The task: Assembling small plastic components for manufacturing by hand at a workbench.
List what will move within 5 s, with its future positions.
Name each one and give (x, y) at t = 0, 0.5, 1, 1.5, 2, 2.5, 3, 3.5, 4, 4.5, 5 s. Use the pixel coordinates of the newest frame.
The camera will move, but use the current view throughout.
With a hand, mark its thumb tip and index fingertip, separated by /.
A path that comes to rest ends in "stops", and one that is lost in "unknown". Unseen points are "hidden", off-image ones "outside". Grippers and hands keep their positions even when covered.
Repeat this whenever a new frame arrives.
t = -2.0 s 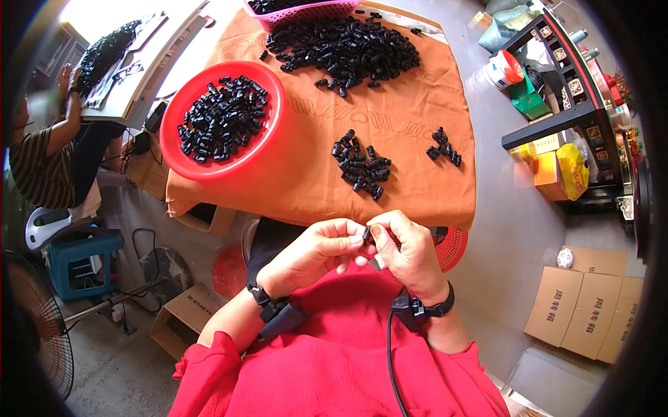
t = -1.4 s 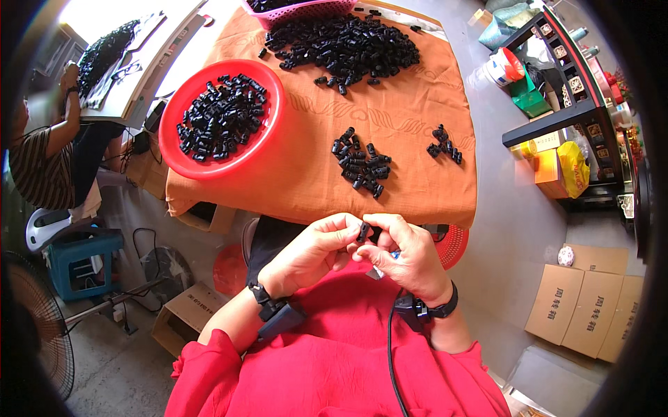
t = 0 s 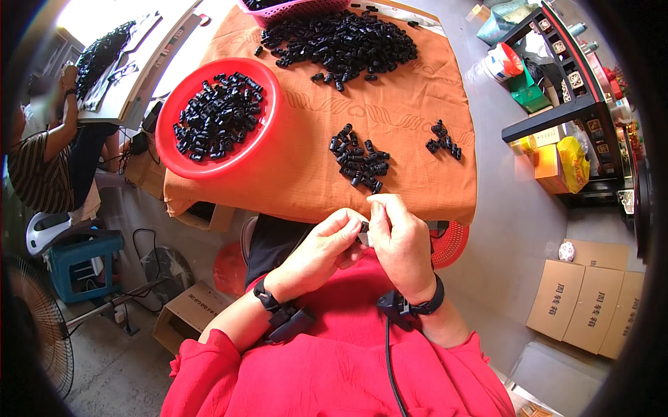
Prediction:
small black plastic connector: hidden hidden hidden hidden hidden hidden hidden hidden (363, 218) (366, 231) (363, 239)
small metal trimming blade: (363, 239) (377, 242) (368, 231) (371, 253) (382, 240) (378, 238) (377, 238) (378, 239) (374, 255) (379, 260) (378, 265)
left hand: (354, 216)/(364, 228) (355, 220)/(363, 231) (354, 219)/(363, 230) (355, 220)/(359, 232) (247, 112)/(246, 117) (247, 102)/(241, 90) (331, 148)/(344, 131) (328, 165)/(331, 148) (352, 214)/(361, 210) (355, 228)/(364, 230) (358, 235)/(367, 240)
right hand: (375, 209)/(374, 205) (386, 202)/(386, 197) (383, 204)/(382, 200) (360, 224)/(363, 226) (381, 210)/(382, 213) (379, 207)/(379, 209) (378, 210)/(379, 212) (380, 209)/(379, 211) (372, 224)/(373, 207) (376, 226)/(371, 219) (371, 231)/(372, 228)

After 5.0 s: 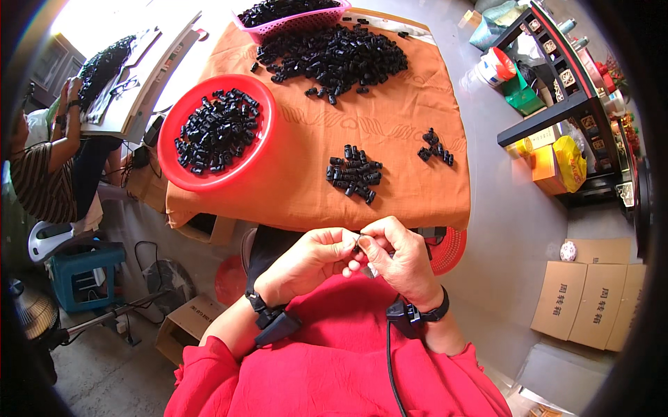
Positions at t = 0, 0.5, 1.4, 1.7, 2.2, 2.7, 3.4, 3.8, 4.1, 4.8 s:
small black plastic connector: (357, 246) (357, 248) (355, 236) (352, 238) (351, 236) (350, 233) (350, 234) (351, 234) (352, 231) (348, 236)
small metal trimming blade: (373, 270) (374, 268) (366, 276) (364, 279) (365, 267) (353, 248) (351, 244) (351, 244) (353, 242) (353, 253)
left hand: (351, 241)/(362, 246) (349, 243)/(358, 247) (346, 232)/(358, 236) (341, 231)/(353, 234) (343, 227)/(351, 235) stops
right hand: (365, 237)/(366, 235) (361, 240)/(366, 240) (352, 253)/(358, 224) (352, 255)/(357, 225) (356, 241)/(358, 222) (361, 221)/(360, 208) (359, 220)/(359, 206) (360, 220)/(361, 209) (365, 218)/(365, 206) (361, 226)/(359, 215)

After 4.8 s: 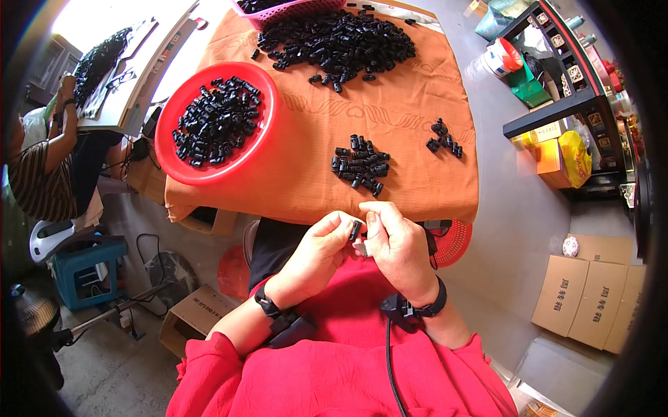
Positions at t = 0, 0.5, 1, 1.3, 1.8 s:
small black plastic connector: (355, 230) (360, 228) (339, 219) hidden hidden
small metal trimming blade: (360, 248) (361, 239) (378, 235) stops
left hand: (349, 220)/(360, 228) (351, 222)/(360, 230) (330, 209)/(347, 219) (320, 167)/(335, 174) (335, 173)/(335, 156)
right hand: (368, 220)/(366, 209) (372, 213)/(372, 202) (383, 206)/(379, 200) stops

